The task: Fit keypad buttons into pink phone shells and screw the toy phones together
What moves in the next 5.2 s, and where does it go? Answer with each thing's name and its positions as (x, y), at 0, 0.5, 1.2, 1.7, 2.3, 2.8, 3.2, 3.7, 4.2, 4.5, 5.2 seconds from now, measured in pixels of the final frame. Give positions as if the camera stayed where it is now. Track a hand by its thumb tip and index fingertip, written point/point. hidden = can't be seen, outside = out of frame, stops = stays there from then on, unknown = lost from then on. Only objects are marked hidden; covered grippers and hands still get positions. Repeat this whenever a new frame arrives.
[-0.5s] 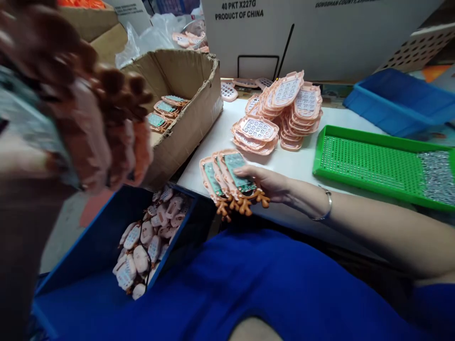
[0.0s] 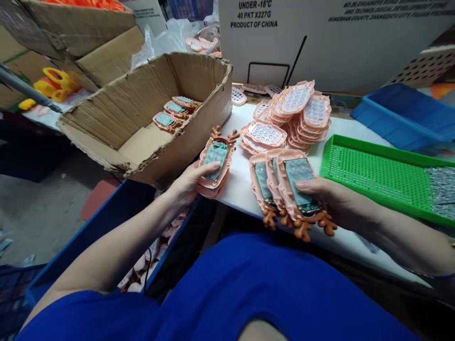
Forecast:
stack of pink antlered shells with circuit boards: (286, 185) (237, 167) stops
stack of pink antlered shells with circuit boards: (215, 164) (210, 165) (204, 167) stops
pink antlered phone back shell: hidden hidden (260, 163) (318, 240) (312, 200) (279, 188) (276, 186) (306, 198) (314, 209) (313, 211) (315, 216)
right hand: (287, 187)/(275, 183) (234, 164)/(230, 161) (254, 167)/(260, 164) (384, 257)/(309, 204) (314, 216)/(283, 189) (284, 204)/(263, 178) (279, 206)/(261, 180) (306, 220)/(285, 176) (305, 237)/(299, 184) (303, 245)/(297, 189) (319, 225)/(309, 190)

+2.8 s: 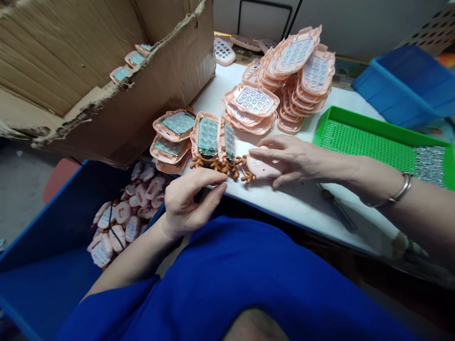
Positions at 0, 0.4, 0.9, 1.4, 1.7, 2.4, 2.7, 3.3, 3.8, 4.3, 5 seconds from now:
pink antlered phone back shell: (264, 167) (262, 165) (294, 177) (301, 190) (299, 193) (301, 199) (304, 202) (316, 205) (310, 202) (310, 180) (300, 182)
left hand: (223, 186)/(232, 182) (226, 186)/(234, 182) (277, 202)/(275, 177) (308, 207)/(295, 173) (305, 217)/(297, 167) (303, 213)/(298, 187) (303, 211)/(299, 192) (308, 207)/(308, 188) (293, 192)/(290, 181) (326, 188)/(299, 165) (333, 191)/(312, 170)
right hand: (269, 184)/(247, 154) (263, 187)/(245, 157) (291, 202)/(272, 152) (287, 221)/(287, 160) (284, 230)/(284, 166) (304, 208)/(298, 168) (309, 203)/(302, 188) (321, 191)/(306, 184) (318, 195)/(304, 186) (330, 189)/(310, 187) (317, 204)/(300, 176)

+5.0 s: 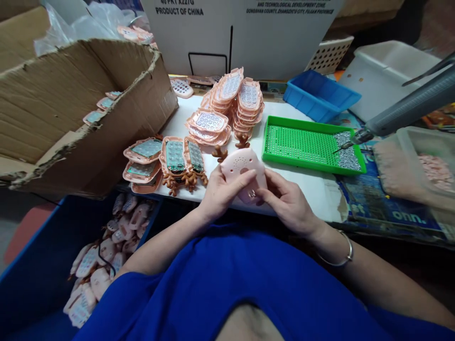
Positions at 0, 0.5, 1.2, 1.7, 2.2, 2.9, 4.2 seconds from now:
pink antlered phone back shell: (244, 174) (247, 180) (273, 185) stops
grey electric screwdriver: (409, 110) (409, 110) outside (402, 71) (401, 77) (402, 101) (419, 83)
left hand: (257, 174)/(252, 164) (261, 191)/(254, 164) (282, 170)/(282, 166) (285, 168)/(280, 165) (285, 171)/(277, 165) stops
right hand: (256, 187)/(249, 171) (257, 184)/(251, 180) (410, 88)/(412, 75) (354, 82)/(343, 92) (348, 93)/(346, 98) outside/(381, 81) (385, 77)/(373, 81)

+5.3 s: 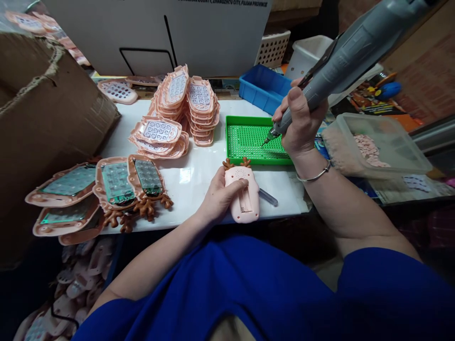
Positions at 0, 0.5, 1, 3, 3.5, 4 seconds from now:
pink antlered phone back shell: (242, 194) (242, 194) (243, 196) (220, 177) stops
grey electric screwdriver: (345, 62) (301, 106) (314, 99) (331, 122) (352, 71) (333, 72)
left hand: (250, 180)/(240, 168) (247, 181)/(239, 169) (249, 181)/(239, 173) (228, 177)/(221, 162) (229, 177)/(224, 164) (229, 176)/(225, 165)

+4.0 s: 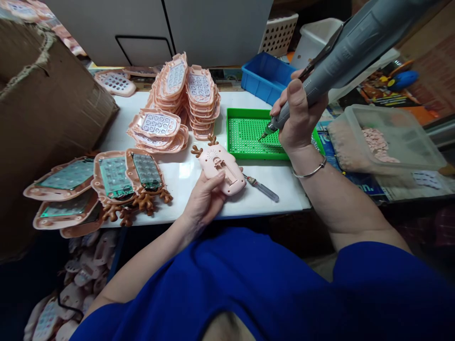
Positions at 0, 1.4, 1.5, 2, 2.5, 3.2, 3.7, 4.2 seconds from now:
pink antlered phone back shell: (223, 170) (218, 169) (218, 169) (195, 185) (172, 204) (133, 244) (71, 249) outside
pink phone front shell with keypad: hidden hidden hidden hidden (172, 204) (133, 244) (71, 249) outside
grey electric screwdriver: (345, 55) (303, 140) (305, 138) (350, 91) (318, 100) hidden hidden hidden
left hand: (229, 171)/(225, 160) (226, 172)/(220, 154) (227, 172)/(221, 155) (196, 183)/(197, 173) (138, 175)/(190, 167) (127, 233)/(119, 196) (56, 242)/(52, 206) outside
right hand: (289, 81)/(293, 81) (230, 179)/(232, 170) (230, 179)/(232, 170) (360, 26)/(316, 50) (250, 159)/(242, 145) (202, 191)/(195, 195) (171, 201)/(158, 209) (153, 183)/(148, 188)

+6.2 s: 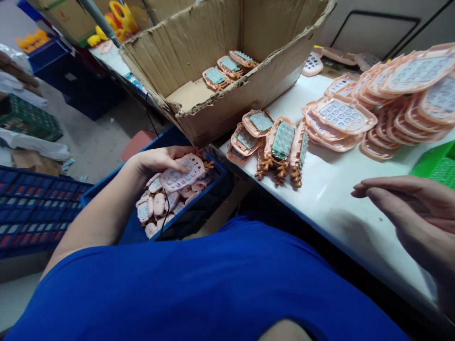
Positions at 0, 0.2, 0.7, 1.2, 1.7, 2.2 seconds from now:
pink antlered phone back shell: (301, 148) (301, 148) (301, 148) (300, 162) (303, 153) (358, 187)
left hand: (190, 172)/(205, 158) (187, 170)/(191, 159) (267, 217)/(280, 219) (326, 128)/(319, 125) (310, 133)/(307, 128) (352, 163)/(338, 140)
right hand: (361, 187)/(357, 186) (361, 189)/(356, 190) (295, 169)/(308, 139) (313, 146)/(281, 144) (315, 146)/(311, 149) (418, 165)/(343, 178)

